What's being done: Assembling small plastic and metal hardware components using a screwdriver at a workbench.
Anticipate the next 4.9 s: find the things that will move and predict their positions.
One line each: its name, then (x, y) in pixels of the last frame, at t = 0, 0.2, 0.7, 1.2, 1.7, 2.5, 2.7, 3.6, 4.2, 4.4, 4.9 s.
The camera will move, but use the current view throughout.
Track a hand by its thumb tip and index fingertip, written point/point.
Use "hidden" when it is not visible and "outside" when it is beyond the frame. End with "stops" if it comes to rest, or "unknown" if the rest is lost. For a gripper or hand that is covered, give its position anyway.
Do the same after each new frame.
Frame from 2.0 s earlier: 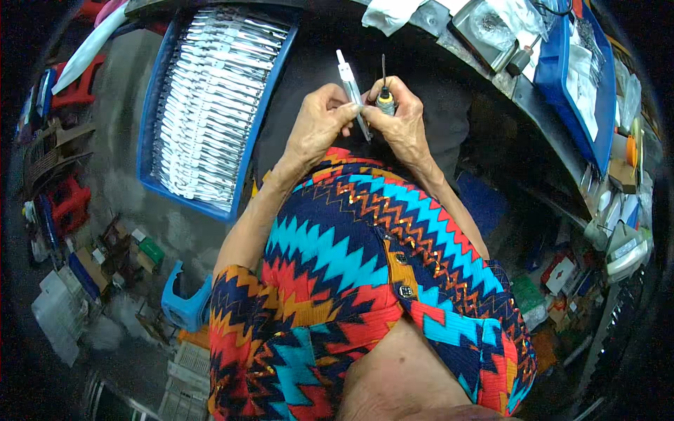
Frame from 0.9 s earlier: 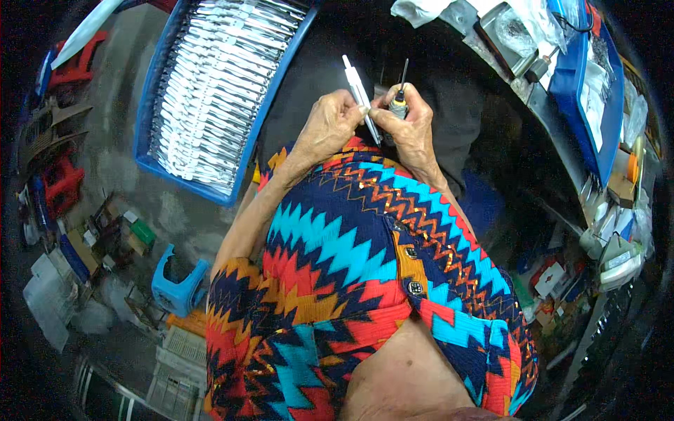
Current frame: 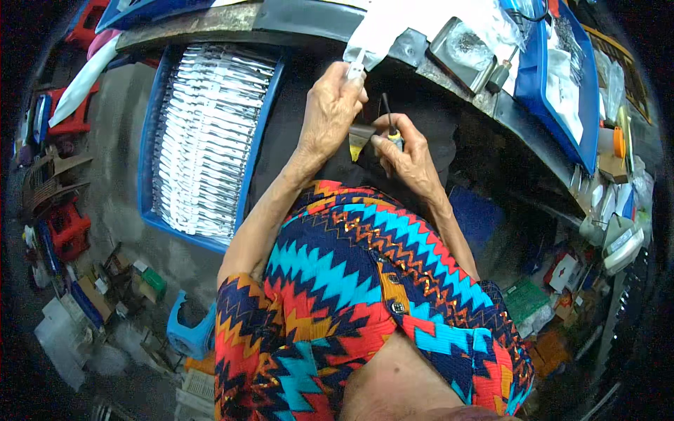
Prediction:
screwdriver with gray and yellow handle: (394, 135) (393, 134) (403, 107) (404, 100) (403, 100) (399, 98) (401, 103) (400, 96) (396, 105) stops
metal rod with white plastic fitting: (354, 75) (357, 65) (362, 62) (365, 62) (367, 65) (364, 65) (363, 62) (362, 62) (365, 62) stops
left hand: (360, 75)/(365, 83) (360, 67)/(365, 74) (368, 60)/(369, 70) (367, 64)/(369, 71) (368, 66)/(365, 62) (361, 67)/(362, 60) (364, 64)/(363, 61) (364, 64)/(362, 57) (364, 67)/(361, 61) stops
right hand: (376, 141)/(379, 132) (384, 140)/(387, 122) (403, 119)/(401, 96) (405, 112)/(401, 87) (405, 111)/(400, 85) (400, 102)/(388, 90) (397, 109)/(391, 92) (399, 114)/(387, 85) (394, 111)/(387, 81) stops

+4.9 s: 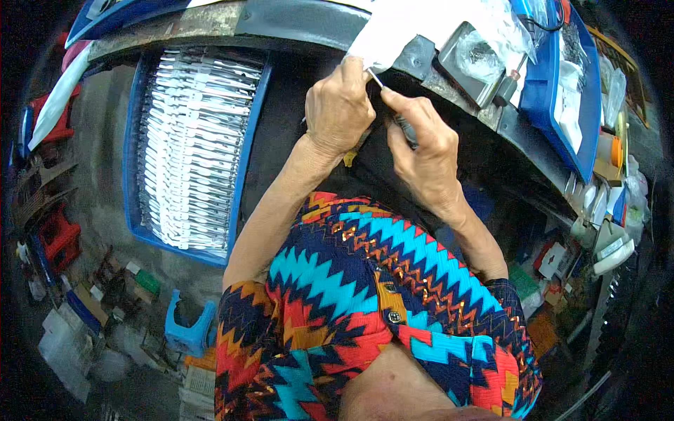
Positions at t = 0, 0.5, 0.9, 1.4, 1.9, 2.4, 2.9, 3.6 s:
screwdriver with gray and yellow handle: (400, 120) (400, 122) (404, 115) (417, 128) (377, 153) (375, 151) (376, 151) (371, 159)
metal rod with white plastic fitting: (366, 71) (368, 71) (370, 72) (357, 78) (208, 135) (169, 220) (182, 218) hidden
left hand: (368, 73)/(359, 71) (366, 73)/(359, 75) (364, 74)/(361, 75) (375, 78)/(366, 67) (210, 142)/(218, 129) (171, 215)/(167, 212) (185, 215)/(180, 214) (187, 99)/(186, 90)
right hand: (397, 122)/(388, 92) (399, 125)/(387, 95) (398, 125)/(391, 97) (403, 138)/(404, 108) (376, 163)/(372, 144) (372, 160)/(367, 141) (371, 160)/(366, 140) (371, 166)/(368, 147)

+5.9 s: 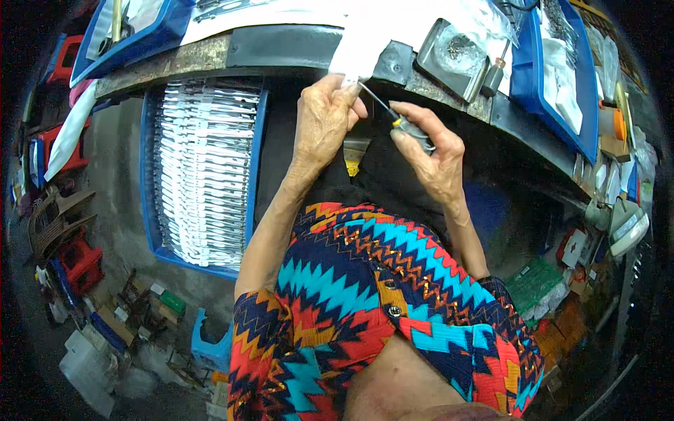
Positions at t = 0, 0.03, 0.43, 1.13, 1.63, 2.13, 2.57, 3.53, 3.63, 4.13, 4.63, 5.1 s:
screwdriver with gray and yellow handle: (400, 124) (398, 121) (400, 120) (402, 112) (403, 118) (393, 117) (397, 119) (386, 116) (386, 115) (395, 114) (387, 109) (390, 114)
left hand: (357, 87)/(361, 95) (357, 87)/(361, 95) (356, 87)/(362, 95) (355, 88)/(353, 85) (358, 95)/(353, 96) (350, 85)/(349, 83) (350, 90)/(350, 87) (348, 78)/(347, 80) (348, 78)/(346, 80) (350, 80)/(347, 75) (357, 84)/(348, 85) (352, 84)/(348, 86)
right hand: (398, 138)/(397, 112) (397, 135)/(396, 109) (399, 130)/(396, 104) (405, 132)/(390, 103) (400, 140)/(386, 112) (388, 127)/(384, 108) (389, 126)/(380, 111) (384, 120)/(375, 102) (385, 120)/(375, 103) (388, 127)/(378, 105) (394, 127)/(382, 102) (390, 126)/(377, 97)

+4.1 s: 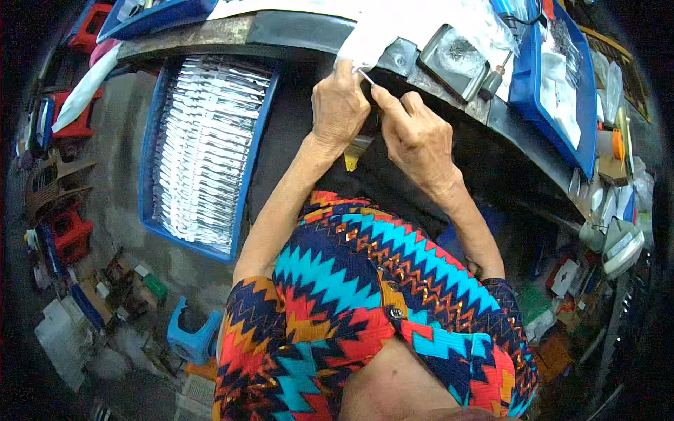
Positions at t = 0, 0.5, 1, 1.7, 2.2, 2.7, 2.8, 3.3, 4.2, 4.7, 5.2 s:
screwdriver with gray and yellow handle: (396, 103) (389, 98) (392, 102) (388, 102) (395, 113) (401, 122) (397, 122) (369, 147) (364, 145) (364, 146) (358, 148)
metal rod with white plastic fitting: (356, 69) (361, 72) (362, 71) (358, 71) (359, 68) (350, 70) (347, 72) (282, 102) (164, 200) (170, 196) hidden
left hand: (358, 71)/(356, 66) (364, 75)/(355, 75) (359, 75)/(356, 76) (356, 74)/(355, 67) (358, 72)/(353, 72) (358, 77)/(362, 72) (359, 81)/(361, 72) (287, 104)/(294, 103) (164, 203)/(161, 201) (172, 195)/(170, 199) (167, 203)/(167, 207)
right hand: (388, 116)/(381, 93) (394, 116)/(385, 90) (390, 112)/(381, 85) (380, 109)/(376, 90) (395, 94)/(377, 83) (407, 120)/(389, 108) (404, 123)/(387, 112) (369, 149)/(362, 139) (359, 149)/(355, 140) (361, 150)/(358, 141) (354, 155)/(350, 143)

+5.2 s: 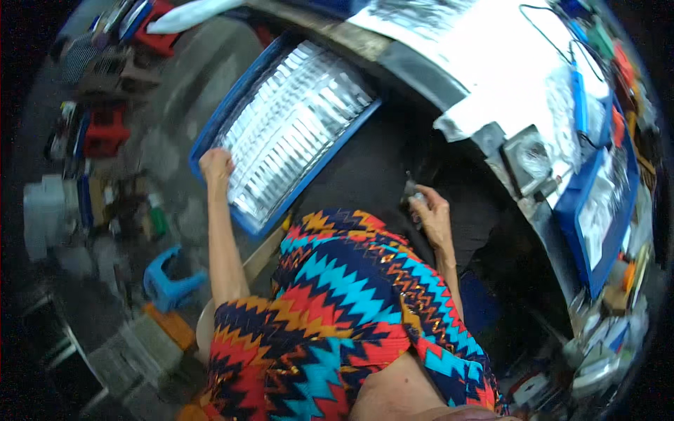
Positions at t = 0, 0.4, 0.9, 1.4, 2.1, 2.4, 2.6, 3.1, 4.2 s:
screwdriver with gray and yellow handle: (417, 196) (418, 195) (416, 198) (418, 202) (427, 208) (429, 210) (430, 216) (474, 189) (480, 178)
metal rod with white plastic fitting: hidden hidden hidden hidden (432, 126) (444, 136) (447, 139) stops
left hand: (222, 156)/(221, 160) (250, 103)/(250, 98) (426, 25)/(432, 17) (418, 16)/(429, 12) (438, 127)/(439, 133) (447, 141)/(446, 148) (451, 144)/(454, 148) (456, 139)/(447, 153) (453, 142)/(452, 139)
right hand: (412, 201)/(412, 188) (414, 202)/(415, 191) (412, 202)/(413, 193) (417, 207)/(414, 196) (424, 220)/(424, 202) (425, 221)/(426, 205) (427, 225)/(430, 210) (468, 201)/(475, 182) (472, 196)/(475, 163)

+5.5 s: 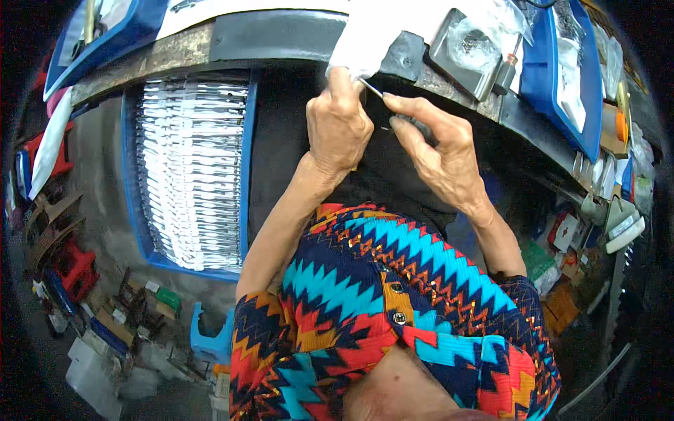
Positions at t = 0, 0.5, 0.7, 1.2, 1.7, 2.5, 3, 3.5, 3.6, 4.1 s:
left hand: (355, 84)/(352, 74) (357, 85)/(352, 80) (356, 79)/(354, 75) (354, 70)/(352, 76) (355, 71)/(352, 76) (363, 78)/(349, 75) (366, 81)/(353, 83) (354, 82)/(348, 80) (350, 80)/(344, 77) (359, 77)/(346, 75)

